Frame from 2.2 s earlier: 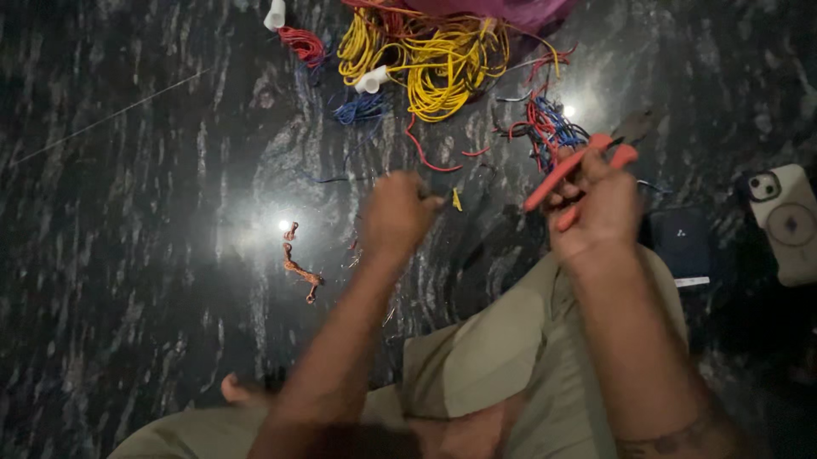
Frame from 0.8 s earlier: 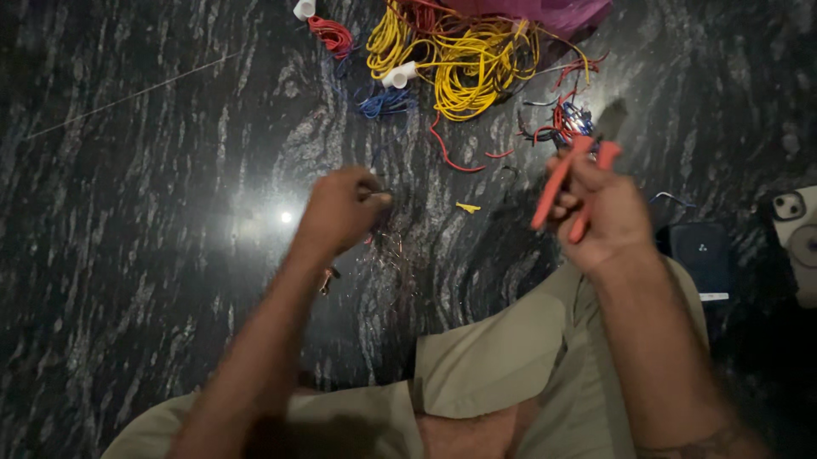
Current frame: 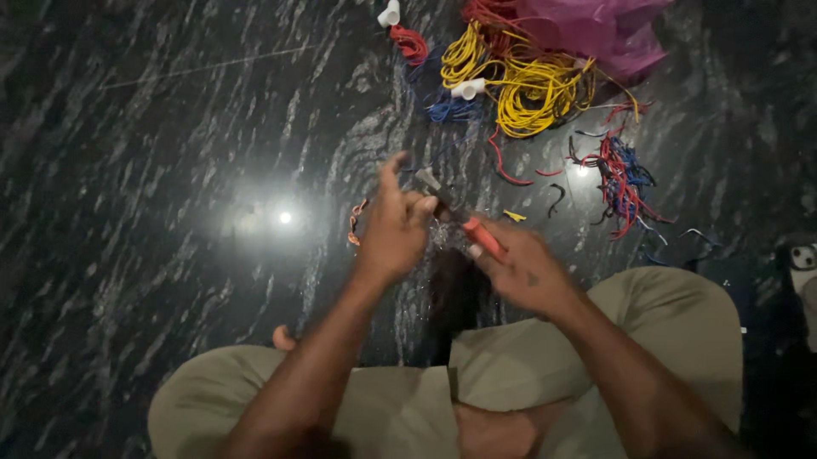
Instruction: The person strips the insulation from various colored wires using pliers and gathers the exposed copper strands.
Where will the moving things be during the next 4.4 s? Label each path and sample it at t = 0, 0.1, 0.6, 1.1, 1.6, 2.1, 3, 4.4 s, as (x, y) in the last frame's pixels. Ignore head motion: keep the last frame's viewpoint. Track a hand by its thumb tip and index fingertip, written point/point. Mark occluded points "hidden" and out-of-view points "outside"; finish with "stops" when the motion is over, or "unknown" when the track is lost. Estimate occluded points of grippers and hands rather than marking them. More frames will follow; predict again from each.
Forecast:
red-handled pliers: (470, 224) (473, 224) (475, 226) (475, 224) (479, 222) (475, 230) (485, 230) (628, 178)
short black wire with copper strands: (424, 191) (425, 191) (432, 192) (436, 192) (438, 191) (436, 202) (439, 216) (420, 156)
left hand: (427, 199)/(399, 159) (430, 199)/(408, 159) (438, 199)/(441, 208) (437, 197)/(435, 205) (440, 200)/(442, 212) (439, 212)/(447, 223) (473, 228)/(431, 234) (410, 169)/(424, 185)
right hand: (474, 253)/(468, 221) (475, 250)/(474, 234) (478, 253)/(475, 234) (483, 251)/(480, 226) (485, 246)/(479, 222) (485, 253)/(476, 237) (494, 250)/(509, 251) (619, 189)/(608, 178)

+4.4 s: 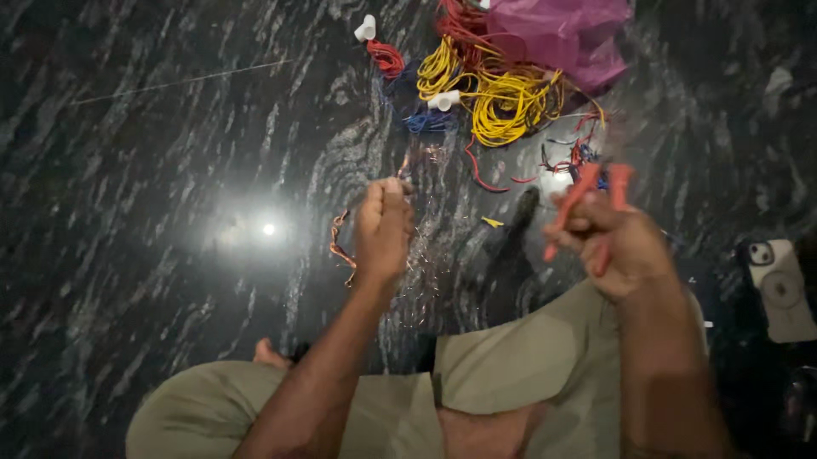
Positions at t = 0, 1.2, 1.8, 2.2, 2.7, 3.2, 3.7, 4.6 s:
red-handled pliers: (600, 189) (467, 219) (473, 221) (472, 222) (473, 224) (514, 195) (477, 227) (478, 225)
short black wire with copper strands: (402, 172) (421, 171) (422, 175) (422, 174) (427, 178) (446, 190) (433, 182) (440, 188)
left hand: (393, 185)/(407, 200) (426, 190)/(427, 195) (426, 190)/(427, 197) (426, 191)/(427, 196) (429, 195)/(427, 199) (441, 206)/(440, 213) (432, 200)/(432, 207) (442, 200)/(444, 206)
right hand: (592, 199)/(581, 189) (473, 250)/(479, 244) (473, 246)/(480, 241) (472, 247)/(468, 240) (473, 250)/(477, 242) (499, 218)/(495, 218) (479, 247)/(476, 250) (470, 242)/(463, 240)

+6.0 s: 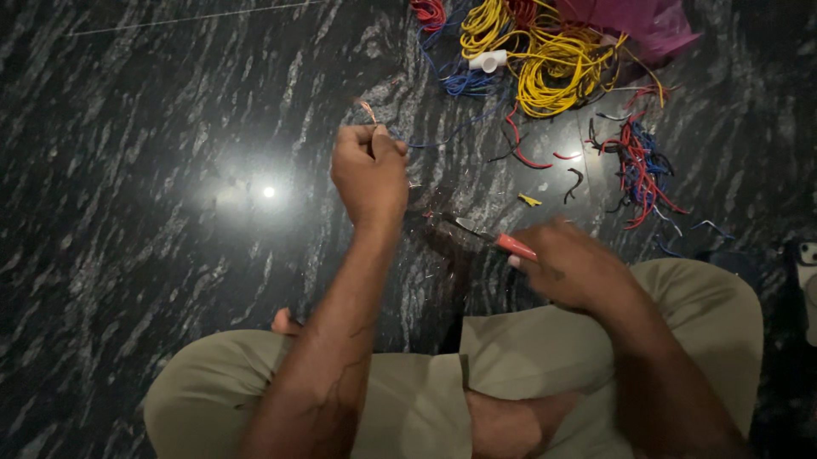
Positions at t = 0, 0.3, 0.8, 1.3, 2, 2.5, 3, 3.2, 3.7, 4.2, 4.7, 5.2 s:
red-handled pliers: (500, 241) (507, 235) (517, 231) (504, 255) (514, 251) (522, 246) (539, 202) (519, 207) (518, 198) (524, 200) (544, 178) (591, 179)
short black wire with copper strands: (373, 119) (382, 120) (389, 118) (395, 118) (455, 175) (438, 176) (460, 145) (466, 144) (469, 145) (472, 144) (473, 152) (385, 121)
left hand: (381, 128)/(382, 136) (390, 129)/(393, 136) (398, 131)/(399, 138) (403, 132)/(404, 139) (455, 176)/(456, 186) (440, 177)/(438, 189) (457, 160)/(456, 164) (462, 165)/(463, 165) (466, 165)/(464, 167) (470, 167)/(468, 169) (473, 179)/(472, 179) (390, 143)/(386, 142)
right hand: (518, 268)/(517, 247) (523, 267)/(522, 254) (535, 266)/(516, 225) (521, 289)/(499, 248) (529, 290)/(508, 259) (539, 287)/(521, 244) (543, 244)/(530, 202) (524, 244)/(512, 207) (519, 229)/(520, 215) (516, 224)/(511, 216) (530, 197)/(529, 209) (580, 200)/(581, 209)

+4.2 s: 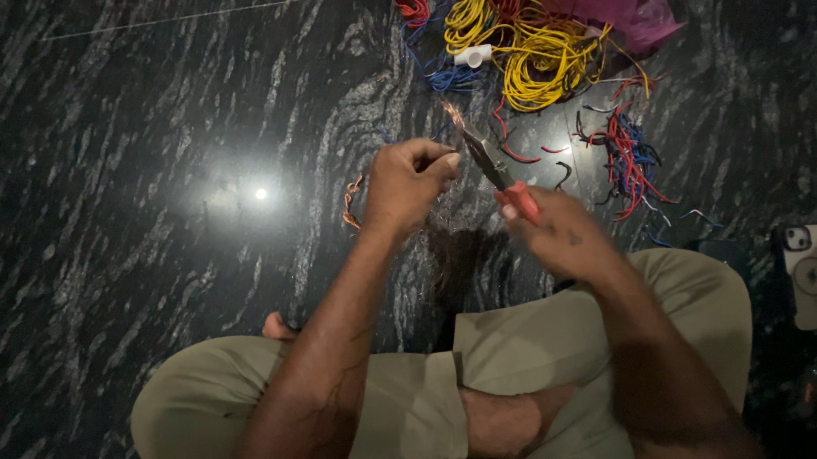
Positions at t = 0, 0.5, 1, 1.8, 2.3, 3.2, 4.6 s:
red-handled pliers: (512, 191) (532, 168) (578, 167) (502, 224) (510, 200) (510, 190) (519, 230)
short black wire with copper strands: (458, 135) (459, 143) (368, 113) (379, 106) (435, 128) (454, 146) (360, 108)
left hand: (457, 159)/(455, 161) (460, 171)/(459, 171) (375, 136)/(371, 135) (384, 126)/(378, 127) (439, 149)/(435, 148) (455, 168)/(452, 170) (365, 126)/(359, 128)
right hand: (504, 216)/(500, 207) (518, 187)/(518, 200) (567, 189)/(569, 198) (530, 245)/(513, 227) (511, 219)/(509, 214) (503, 208)/(521, 205) (522, 252)/(538, 241)

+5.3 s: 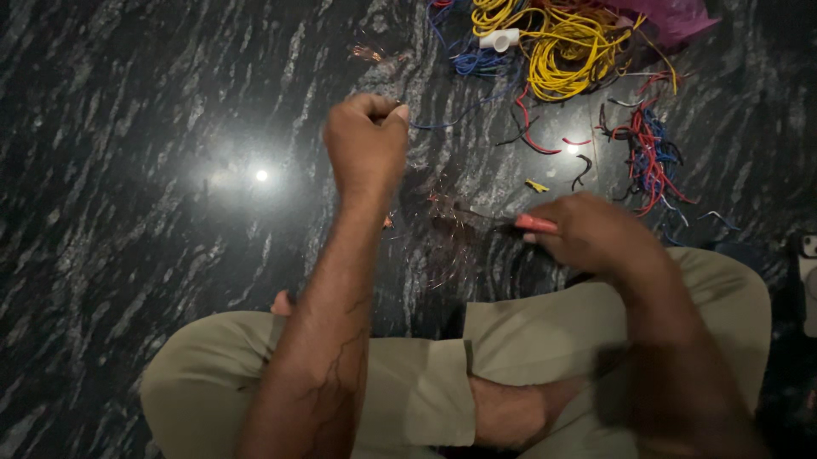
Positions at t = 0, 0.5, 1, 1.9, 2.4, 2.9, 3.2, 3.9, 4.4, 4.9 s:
red-handled pliers: (520, 222) (530, 204) (531, 175) (534, 173) (606, 140) (604, 167) (535, 216) (540, 189) (520, 183) (520, 184)
short black wire with copper strands: (401, 92) (409, 99) (451, 118) (473, 144) (415, 126) (356, 107) (392, 105) (421, 124) (454, 137) (459, 145)
left hand: (402, 109)/(397, 111) (414, 115)/(406, 115) (454, 141)/(447, 136) (468, 167)/(458, 166) (458, 203)/(441, 199) (365, 124)/(357, 125) (396, 125)/(391, 125) (424, 139)/(419, 139) (449, 159)/(441, 158) (456, 164)/(448, 166)
right hand: (527, 241)/(533, 227) (562, 225)/(535, 184) (553, 203)/(533, 157) (534, 189)/(541, 177) (596, 156)/(598, 147) (600, 192)/(597, 180) (561, 240)/(543, 225) (558, 213)/(532, 177) (540, 208)/(521, 165) (527, 201)/(524, 183)

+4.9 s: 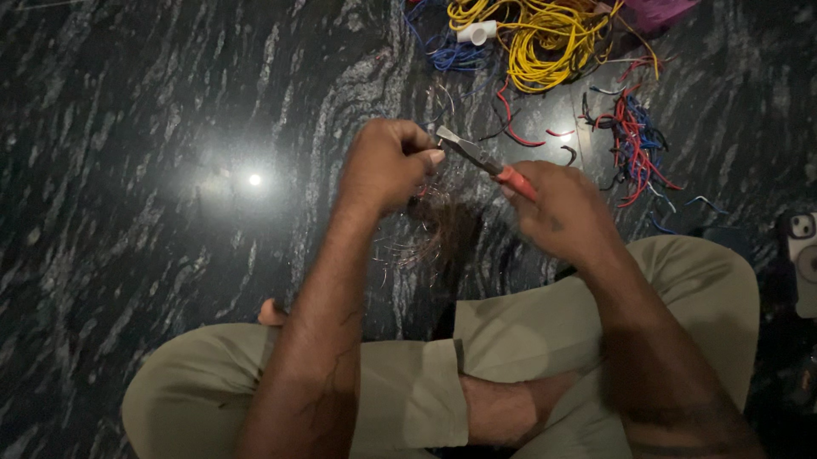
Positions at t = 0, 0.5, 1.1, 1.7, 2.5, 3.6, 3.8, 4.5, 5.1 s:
red-handled pliers: (503, 175) (519, 161) (551, 182) (512, 215) (521, 227) (607, 171) (533, 178) (509, 179) (517, 180)
short black wire with copper strands: (440, 138) (437, 147) (364, 108) (381, 106) (386, 107) (427, 123) (438, 125) (449, 130) (451, 131)
left hand: (438, 158)/(430, 160) (433, 161)/(429, 164) (364, 117)/(355, 114) (382, 116)/(377, 115) (388, 114)/(385, 114) (427, 134)/(423, 133) (434, 136)/(429, 137) (446, 140)/(444, 148) (446, 136)/(445, 138)
right hand: (511, 192)/(507, 174) (518, 180)/(522, 171) (557, 191)/(550, 192) (539, 230)/(519, 218) (528, 240)/(530, 234) (676, 144)/(621, 132) (528, 181)/(520, 175) (504, 196)/(504, 187) (508, 193)/(509, 189)

